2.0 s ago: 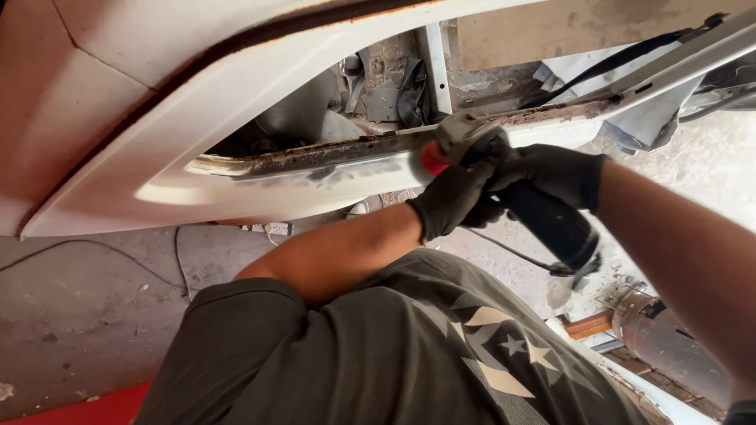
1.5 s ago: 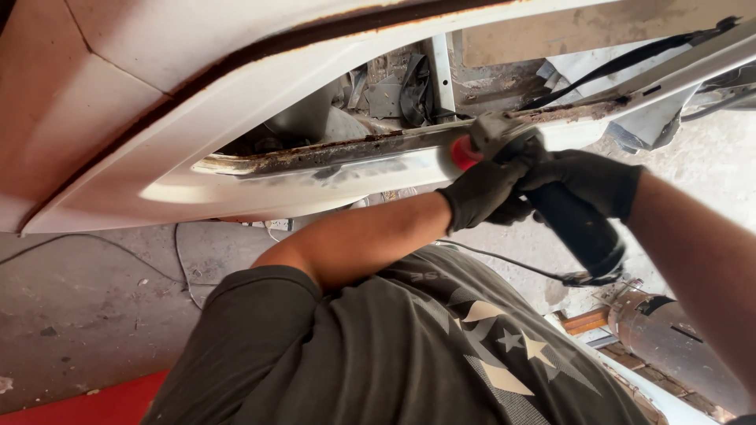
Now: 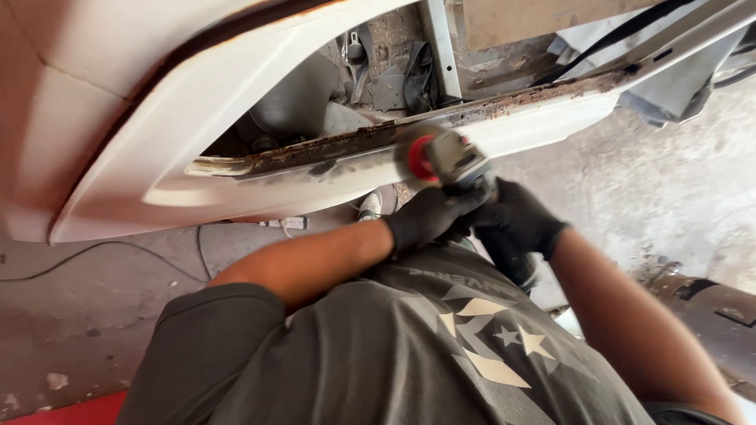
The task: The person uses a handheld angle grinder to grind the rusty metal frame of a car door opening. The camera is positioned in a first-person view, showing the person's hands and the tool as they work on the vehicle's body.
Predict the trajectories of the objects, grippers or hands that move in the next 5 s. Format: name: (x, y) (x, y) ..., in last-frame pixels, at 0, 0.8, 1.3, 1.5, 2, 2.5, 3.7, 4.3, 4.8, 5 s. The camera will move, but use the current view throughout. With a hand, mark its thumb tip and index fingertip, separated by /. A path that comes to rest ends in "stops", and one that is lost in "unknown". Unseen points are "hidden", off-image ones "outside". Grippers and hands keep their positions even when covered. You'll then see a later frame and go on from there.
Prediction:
angle grinder with red wire cup brush: (472, 191) (498, 188) (457, 206) (472, 200) (421, 189) (498, 188) (448, 200) (436, 197) (506, 184) (461, 197)
left hand: (488, 193)/(476, 210) (512, 205)/(492, 218) (476, 214)/(469, 222) (483, 222)/(468, 226) (398, 234)/(423, 214) (503, 209)/(496, 209) (462, 217)/(442, 228) (464, 207)/(453, 208) (513, 209)/(507, 197) (463, 221)/(450, 197)
right hand: (467, 217)/(469, 198) (482, 216)/(494, 193) (446, 234)/(458, 202) (458, 228)/(476, 199) (434, 221)/(443, 200) (485, 205)/(499, 186) (434, 224)/(455, 194) (425, 229)/(443, 197) (486, 203)/(504, 188) (448, 216)/(466, 192)

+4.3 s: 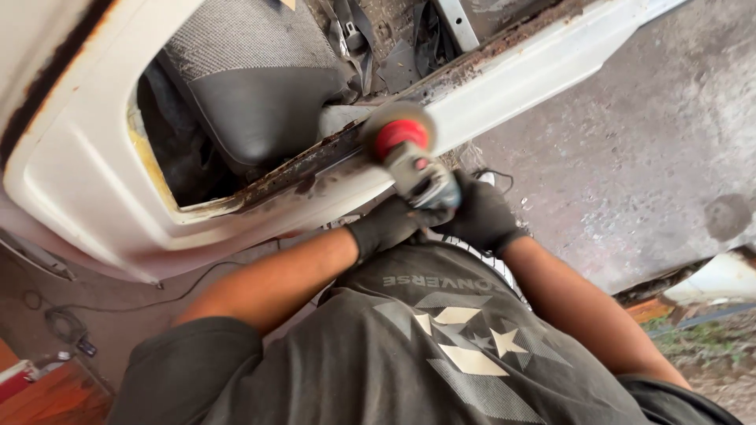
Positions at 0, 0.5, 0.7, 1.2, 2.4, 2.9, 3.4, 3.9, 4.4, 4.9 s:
angle grinder with red wire cup brush: (433, 192) (518, 157) (468, 183) (515, 166) (446, 192) (522, 158) (434, 194) (518, 154) (458, 185) (479, 170)
left hand: (466, 197)/(458, 199) (526, 188)/(525, 170) (474, 210)/(464, 182) (527, 190)/(516, 180) (471, 212)/(458, 219) (534, 189)/(521, 193) (472, 213)/(457, 219) (538, 175)/(522, 174) (481, 212)/(456, 226) (491, 192)/(485, 199)
right hand: (426, 230)/(444, 189) (497, 185)/(520, 161) (450, 210)/(472, 177) (497, 185)/(512, 164) (431, 225)/(455, 180) (504, 183)/(525, 159) (423, 227)/(443, 185) (494, 184)/(512, 160) (454, 211)/(468, 170) (457, 202)/(473, 180)

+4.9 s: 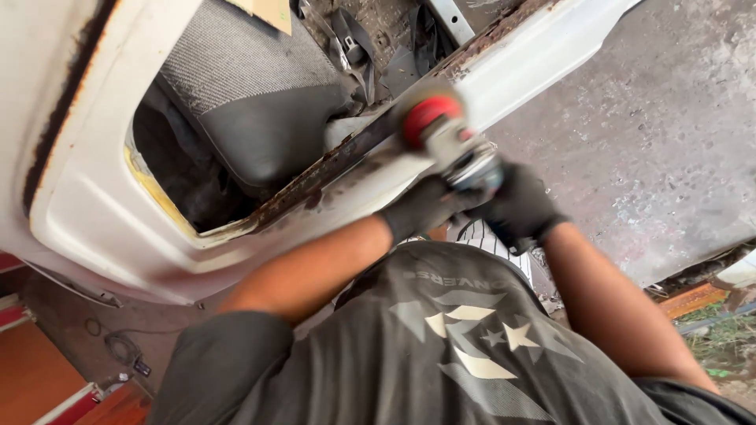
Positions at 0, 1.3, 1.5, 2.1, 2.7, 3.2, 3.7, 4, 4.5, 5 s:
angle grinder with red wire cup brush: (474, 170) (498, 164) (527, 150) (527, 155) (454, 187) (495, 160) (522, 151) (517, 149) (512, 157) (454, 183)
left hand: (485, 191)/(481, 198) (505, 195)/(494, 206) (522, 174)/(524, 170) (534, 175)/(524, 178) (474, 209)/(469, 205) (505, 192)/(496, 180) (512, 192)/(508, 179) (538, 171)/(525, 175) (522, 182)/(512, 189) (461, 193)/(454, 206)
right hand: (457, 203)/(472, 179) (479, 192)/(495, 162) (503, 183)/(521, 157) (510, 183)/(524, 156) (451, 222)/(463, 184) (484, 197)/(505, 162) (511, 183)/(523, 160) (509, 185)/(523, 158) (508, 187)/(516, 165) (440, 223)/(453, 187)

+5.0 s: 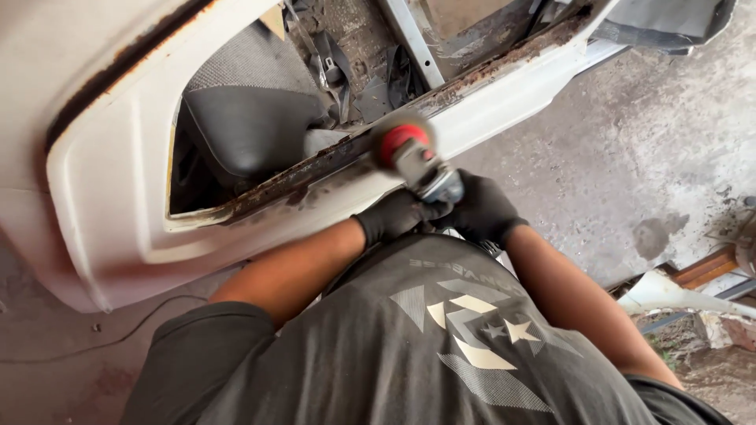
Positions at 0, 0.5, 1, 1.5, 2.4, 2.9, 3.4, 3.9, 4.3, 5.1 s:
angle grinder with red wire cup brush: (439, 187) (515, 154) (448, 187) (479, 180) (470, 195) (483, 180) (463, 189) (468, 191) (471, 192) (480, 181)
left hand: (444, 196)/(436, 208) (511, 169)/(508, 183) (454, 202)/(458, 209) (482, 196)/(482, 204) (473, 200)/(473, 213) (483, 195)/(486, 202) (463, 208)/(472, 217) (472, 208)/(471, 218) (469, 208)/(471, 222) (492, 194)/(486, 204)
right hand: (426, 220)/(438, 190) (491, 190)/(496, 177) (451, 226)/(450, 199) (472, 220)/(474, 199) (464, 233)/(467, 211) (472, 216)/(482, 194) (461, 229)/(463, 202) (469, 228)/(467, 204) (459, 234)/(460, 207) (460, 226)/(460, 204)

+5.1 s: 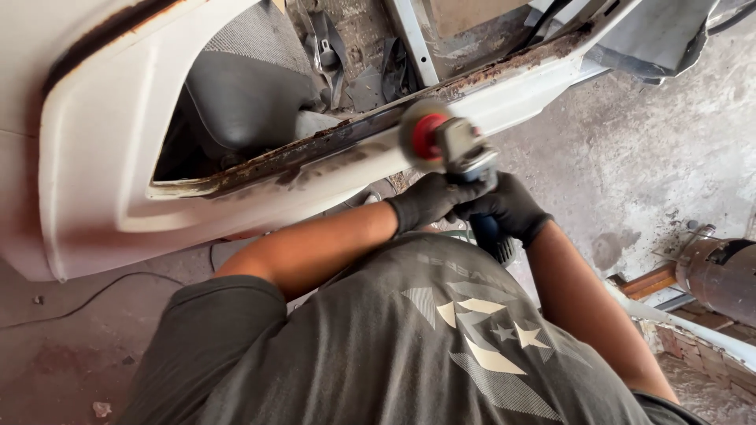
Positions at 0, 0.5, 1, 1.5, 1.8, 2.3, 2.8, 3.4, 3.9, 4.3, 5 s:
angle grinder with red wire cup brush: (475, 174) (477, 192) (543, 187) (489, 172) (464, 168) (457, 164) (462, 166) (452, 165) stops
left hand: (485, 187)/(477, 197) (486, 203)/(476, 210) (568, 201)/(542, 205) (502, 170)/(497, 189) (479, 171)/(476, 182) (462, 170)/(469, 189) (458, 174)/(468, 194) (458, 172)/(461, 194) (460, 176)/(467, 194) (457, 172)/(462, 192) (451, 175)/(456, 193)
right hand: (452, 216)/(453, 195) (472, 224)/(485, 203) (538, 224)/(533, 186) (487, 211)/(484, 181) (453, 210)/(457, 184) (439, 198)/(446, 179) (451, 202)/(457, 179) (440, 200)/(446, 174) (439, 202)/(447, 177) (442, 203)/(450, 179) (447, 199)/(450, 176)

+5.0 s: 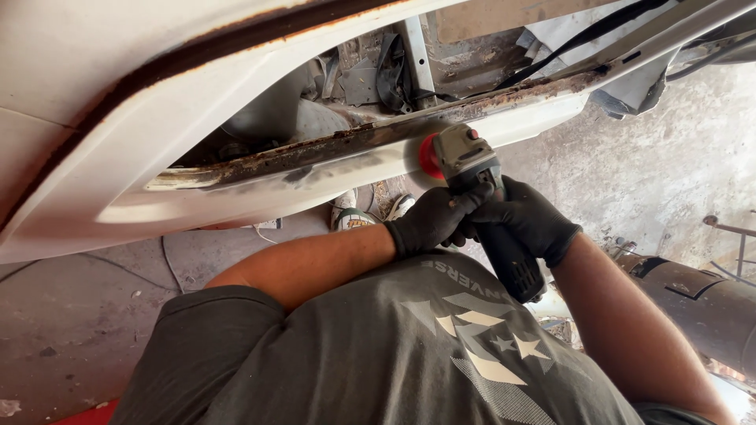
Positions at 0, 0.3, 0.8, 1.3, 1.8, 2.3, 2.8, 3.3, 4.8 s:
angle grinder with red wire cup brush: (478, 188) (483, 200) (476, 184) (480, 185) (482, 184) (504, 193) (533, 200) (517, 194) (554, 166)
left hand: (478, 198)/(476, 214) (481, 210)/(479, 229) (475, 195)/(475, 217) (479, 196)/(479, 212) (483, 195)/(481, 210) (507, 202)/(498, 225) (542, 211)/(527, 221) (534, 196)/(518, 211) (560, 176)/(555, 197)
right hand: (471, 220)/(473, 197) (479, 232)/(478, 209) (469, 217)/(468, 192) (472, 215)/(475, 196) (470, 219)/(477, 197) (479, 223)/(488, 203) (522, 249)/(517, 205) (518, 233)/(508, 198) (541, 200)/(543, 175)

